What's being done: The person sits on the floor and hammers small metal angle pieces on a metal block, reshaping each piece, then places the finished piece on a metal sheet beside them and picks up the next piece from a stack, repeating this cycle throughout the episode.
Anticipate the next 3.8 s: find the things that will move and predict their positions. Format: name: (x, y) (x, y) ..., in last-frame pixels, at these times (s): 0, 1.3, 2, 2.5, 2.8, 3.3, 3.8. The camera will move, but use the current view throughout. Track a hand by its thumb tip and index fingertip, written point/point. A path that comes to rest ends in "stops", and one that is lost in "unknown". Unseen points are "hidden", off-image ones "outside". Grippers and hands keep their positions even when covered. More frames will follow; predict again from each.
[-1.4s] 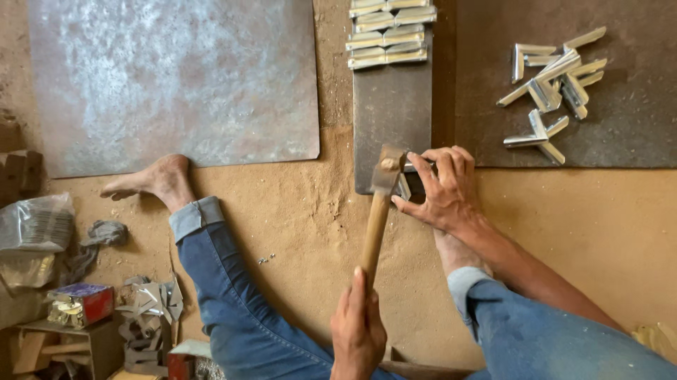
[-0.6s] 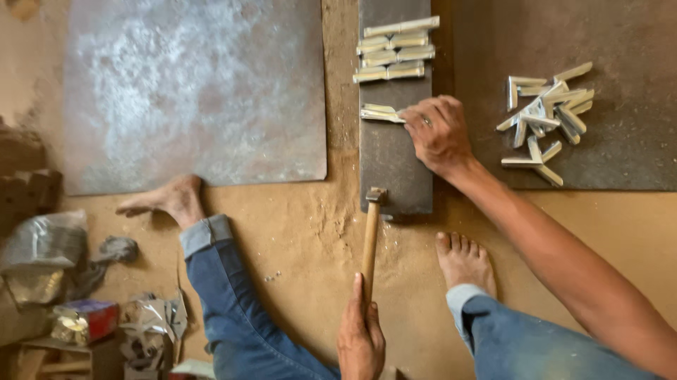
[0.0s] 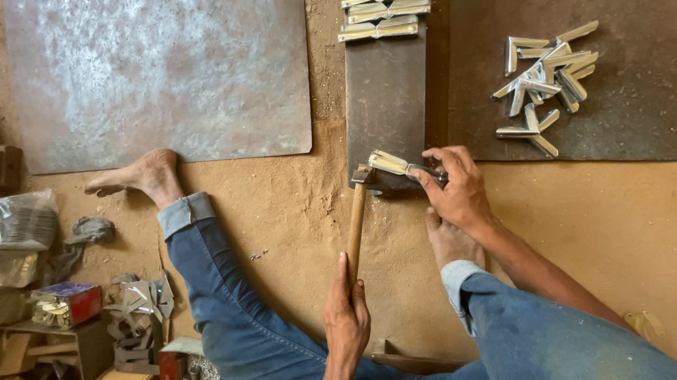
wooden-handled hammer: (357, 230) (360, 215) (348, 228) (377, 216) (351, 211) (383, 220) (358, 270)
left hand: (357, 284)/(339, 256) (354, 263)/(341, 238) (349, 284)/(335, 261) (364, 274)/(354, 245) (350, 266)/(337, 241) (367, 273)/(357, 249) (381, 268)/(367, 246)
right hand: (416, 176)/(425, 158) (420, 174)/(427, 180) (429, 157)/(398, 158) (432, 194)/(426, 178) (426, 188)/(427, 171) (425, 187)/(425, 173) (420, 186)/(420, 168)

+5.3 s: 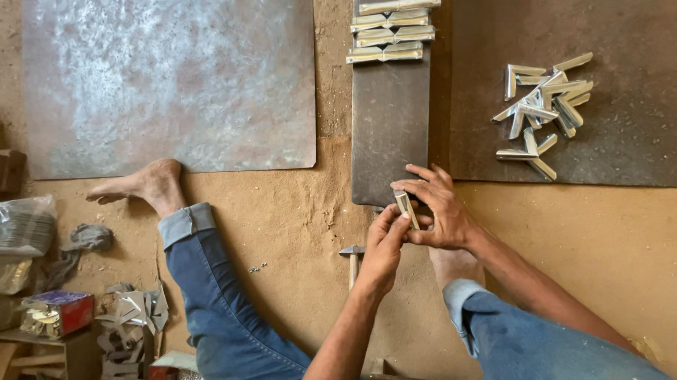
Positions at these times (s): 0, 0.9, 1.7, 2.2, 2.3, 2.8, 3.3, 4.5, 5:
wooden-handled hammer: (353, 283) (367, 228) (357, 245) (374, 250) (375, 238) (364, 231) (354, 241) (369, 232) (380, 236)
shiny metal angle piece: (406, 207) (399, 182) (482, 91) stops
shiny metal angle piece: (385, 54) (385, 54) (399, 141) (414, 189) (414, 189) (417, 187) (410, 193) (418, 187) (415, 186)
left hand: (406, 214)/(415, 206) (366, 290)/(348, 258) (358, 302)/(341, 280) (362, 312)/(341, 284) (360, 302)/(342, 273) (356, 286)/(341, 261) (353, 300)/(336, 277) (361, 295)/(344, 269) (366, 291)/(351, 267)
right hand: (401, 236)/(397, 185) (387, 208)/(407, 163) (404, 147)/(406, 141) (425, 196)/(426, 192) (428, 196)/(425, 192) (422, 189)/(429, 196) (427, 183)/(420, 168) (431, 202)/(428, 187) (427, 199)/(426, 194)

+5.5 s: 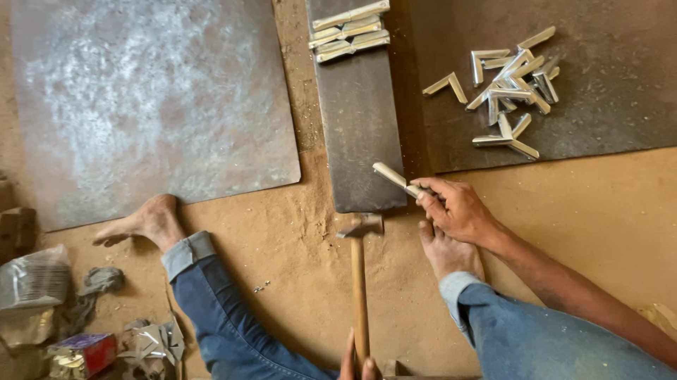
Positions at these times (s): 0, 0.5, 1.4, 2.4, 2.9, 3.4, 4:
wooden-handled hammer: (359, 287) (366, 357) (366, 357) (356, 250) (343, 233) (352, 237) (354, 242)
shiny metal angle piece: (406, 185) (390, 265) (385, 218) (381, 189) (388, 182) (472, 121) (472, 121)
shiny metal angle piece: (352, 47) (352, 47) (352, 47) (352, 47) (352, 47) (352, 47) (379, 158)
left hand: (373, 341)/(353, 320) (381, 275)/(366, 253) (388, 228)/(391, 215) (364, 321)/(343, 292) (352, 293)/(333, 267) (362, 294)/(342, 271) (364, 297)/(344, 277)
right hand: (424, 196)/(416, 184) (404, 251)/(418, 252) (386, 258)/(378, 190) (372, 209)/(383, 161) (385, 204)/(395, 159) (454, 114)/(466, 91) (401, 158)/(389, 150)

